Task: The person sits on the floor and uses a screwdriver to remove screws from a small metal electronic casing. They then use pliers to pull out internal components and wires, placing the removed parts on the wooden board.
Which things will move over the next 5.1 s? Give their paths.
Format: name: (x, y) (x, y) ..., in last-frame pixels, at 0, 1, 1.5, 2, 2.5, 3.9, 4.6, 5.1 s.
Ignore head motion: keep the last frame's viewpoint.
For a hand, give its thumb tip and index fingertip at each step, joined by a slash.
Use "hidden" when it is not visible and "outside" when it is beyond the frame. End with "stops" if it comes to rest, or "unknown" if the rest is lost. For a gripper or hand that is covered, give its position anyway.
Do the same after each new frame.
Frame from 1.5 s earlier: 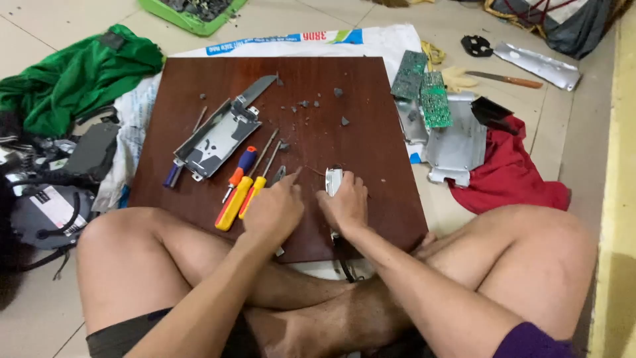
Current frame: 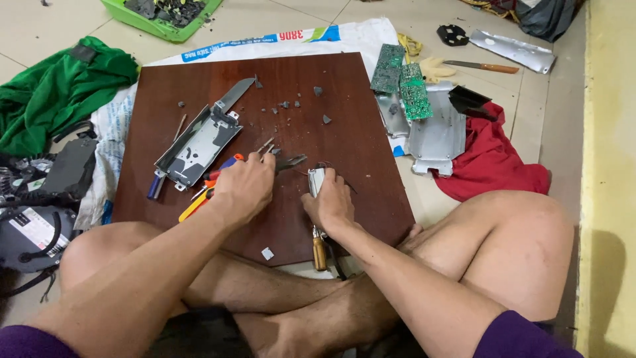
red and black pliers: (280, 166) (290, 170) (251, 208) stops
wooden-handled screwdriver: (318, 246) (318, 246) (318, 246) (289, 215) (296, 211) (306, 205) hidden hidden
small metal casing with wires: (318, 191) (321, 189) (334, 201) (353, 193) (345, 198) (337, 195) (328, 195) (334, 201)
small metal cover plate: hidden hidden (330, 206) (353, 184) (351, 192) (339, 186) (330, 187) (336, 194)
left hand: (257, 176)/(259, 168) (275, 185)/(273, 175) (281, 210)/(263, 200) (292, 223)/(286, 223) (298, 217)/(304, 207) (302, 210)/(289, 220) (296, 196)/(294, 210) (302, 197)/(299, 205)
right hand: (307, 198)/(325, 177) (310, 194)/(325, 176) (330, 192)/(349, 173) (344, 209)/(370, 185) (349, 200)/(347, 191) (343, 207)/(340, 179) (342, 215)/(333, 187) (342, 236)/(346, 207)

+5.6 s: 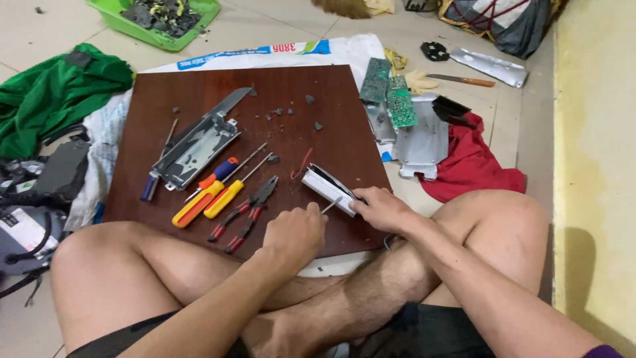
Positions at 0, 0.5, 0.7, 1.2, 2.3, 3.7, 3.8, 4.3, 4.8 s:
wooden-handled screwdriver: (326, 210) (341, 204) (337, 208) hidden hidden (302, 253) (303, 252) (302, 252) (283, 224)
small metal casing with wires: (330, 192) (337, 180) (329, 186) (318, 199) (318, 201) (318, 201) (318, 201) (318, 201) (312, 200)
small metal cover plate: (333, 182) (336, 179) (328, 185) (316, 195) (351, 187) (363, 188) (362, 186) (405, 153) (400, 154)
left hand: (317, 225)/(307, 226) (331, 220)/(320, 221) (320, 223)/(316, 224) (306, 248)/(312, 258) (297, 272)/(291, 274) (301, 259)/(280, 273) (302, 258)/(280, 270) (301, 262)/(283, 269) (283, 233)/(268, 232)
right hand: (352, 203)/(355, 212) (355, 199)/(360, 213) (349, 212)/(347, 210) (331, 232)/(340, 194) (379, 196)/(370, 202) (372, 182)/(380, 194) (374, 180)/(376, 191) (412, 165)/(435, 164) (326, 216)/(334, 192)

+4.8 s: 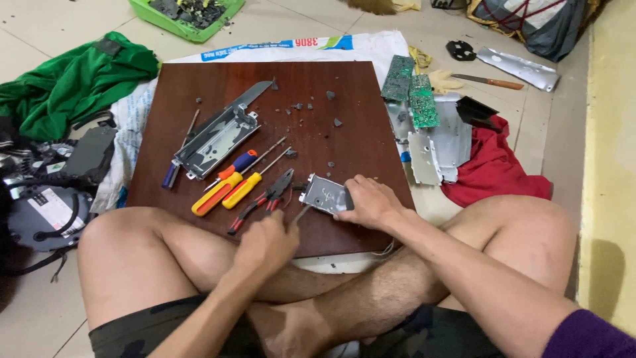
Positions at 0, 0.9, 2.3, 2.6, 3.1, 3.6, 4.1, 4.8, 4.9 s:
wooden-handled screwdriver: (296, 219) (306, 190) (303, 197) (301, 200) (296, 206) (298, 201) (300, 196) hidden hidden
small metal casing with wires: (331, 197) (348, 190) (350, 179) (346, 175) (335, 179) (342, 179) stops
left hand: (296, 228)/(281, 226) (301, 204)/(284, 200) (296, 200)/(297, 200) (311, 203)/(309, 207) (289, 209)/(289, 214) (303, 203)/(301, 209) (293, 194)/(293, 197) stops
right hand: (340, 214)/(349, 190) (319, 217)/(330, 189) (316, 215)/(330, 190) (327, 210)/(330, 188) (314, 217)/(327, 191) stops

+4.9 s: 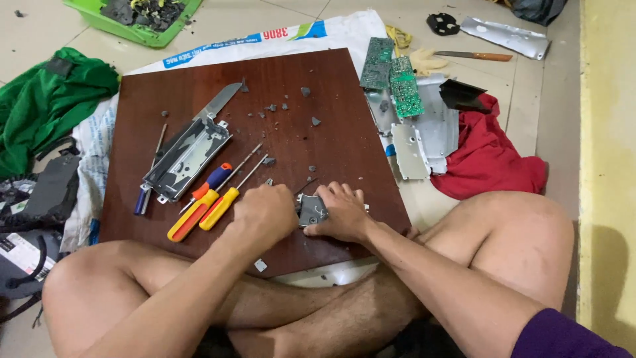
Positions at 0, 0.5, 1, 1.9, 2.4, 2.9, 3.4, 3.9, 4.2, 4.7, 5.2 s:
wooden-handled screwdriver: hidden hidden hidden (266, 229) hidden hidden hidden hidden hidden hidden (285, 235)
small metal casing with wires: (317, 211) (313, 213) (312, 209) (309, 202) (316, 194) (294, 189) (304, 207) (305, 213) stops
left hand: (280, 208)/(279, 211) (291, 188)/(291, 192) (315, 196)/(307, 203) (255, 235)/(262, 230) (280, 226)/(281, 226) (290, 226)/(286, 231) (272, 233)/(267, 233) (271, 244)/(273, 246) (287, 238)/(288, 240) (276, 231)/(280, 235) (277, 240)/(283, 239)
right hand: (308, 233)/(318, 200) (306, 234)/(318, 204) (317, 232)/(322, 201) (331, 207)/(296, 185) (302, 206)/(336, 180) (276, 211)/(306, 173) (308, 228)/(326, 203) (297, 221)/(301, 177) (305, 218)/(309, 173) (295, 202)/(310, 175) (306, 191)/(310, 176)

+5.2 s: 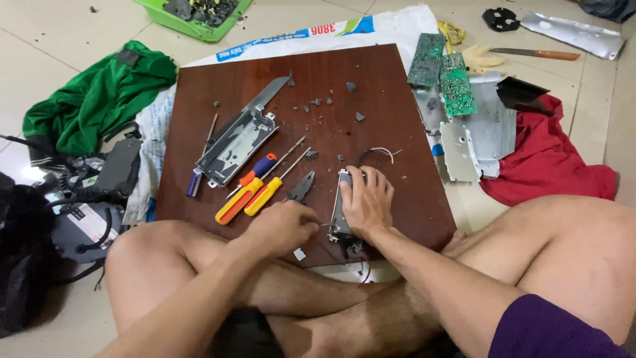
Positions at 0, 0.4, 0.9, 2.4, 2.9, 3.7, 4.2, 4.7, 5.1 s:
wooden-handled screwdriver: (320, 225) (322, 223) (324, 222) hidden hidden hidden (331, 212) (320, 218) (321, 224)
small metal casing with wires: (344, 209) (353, 200) (346, 207) (353, 203) (354, 200) (352, 203) (348, 208) stops
left hand: (313, 229)/(318, 229) (332, 217)/(333, 223) (319, 227)/(322, 225) (329, 213)/(329, 216) (331, 215)/(330, 218) (327, 191)/(326, 194) (324, 215)/(325, 218) (315, 219)/(316, 218) (315, 224)/(321, 221)
right hand: (343, 184)/(348, 170) (346, 183)/(352, 169) (347, 184)/(355, 172) (351, 182)/(360, 170) (355, 180)/(368, 165) (352, 186)/(361, 169) (351, 189)/(359, 174) stops

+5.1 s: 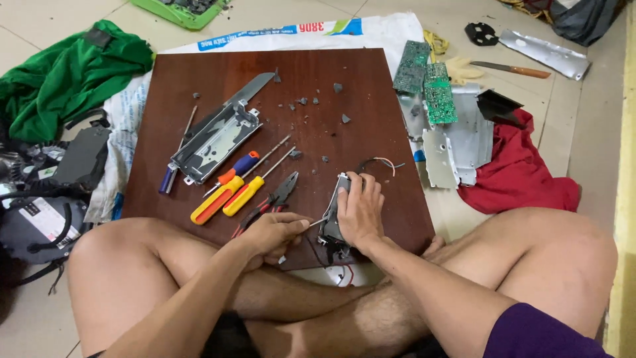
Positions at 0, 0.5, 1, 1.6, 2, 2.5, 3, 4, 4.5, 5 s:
wooden-handled screwdriver: (311, 225) (314, 224) (307, 229) hidden hidden hidden hidden hidden (323, 203) hidden
small metal casing with wires: (337, 212) (340, 212) (340, 213) (337, 210) (340, 209) (334, 213) (336, 239) (339, 215) stops
small grey potting chunk: hidden hidden (387, 150) (411, 169) stops
left hand: (306, 225)/(311, 222) (310, 232)/(314, 225) (303, 238)/(307, 230) (311, 211)/(312, 217) (322, 211)/(317, 212) (309, 198)/(308, 202) (352, 180)/(338, 194) (327, 203)/(324, 203) (318, 206)/(318, 205) (321, 208)/(321, 210)
right hand: (342, 191)/(347, 175) (319, 214)/(339, 210) (383, 158)/(386, 162) (319, 227)/(355, 170) (335, 227)/(355, 174) (325, 233)/(356, 177) (338, 229)/(355, 176) (361, 177)/(366, 186) stops

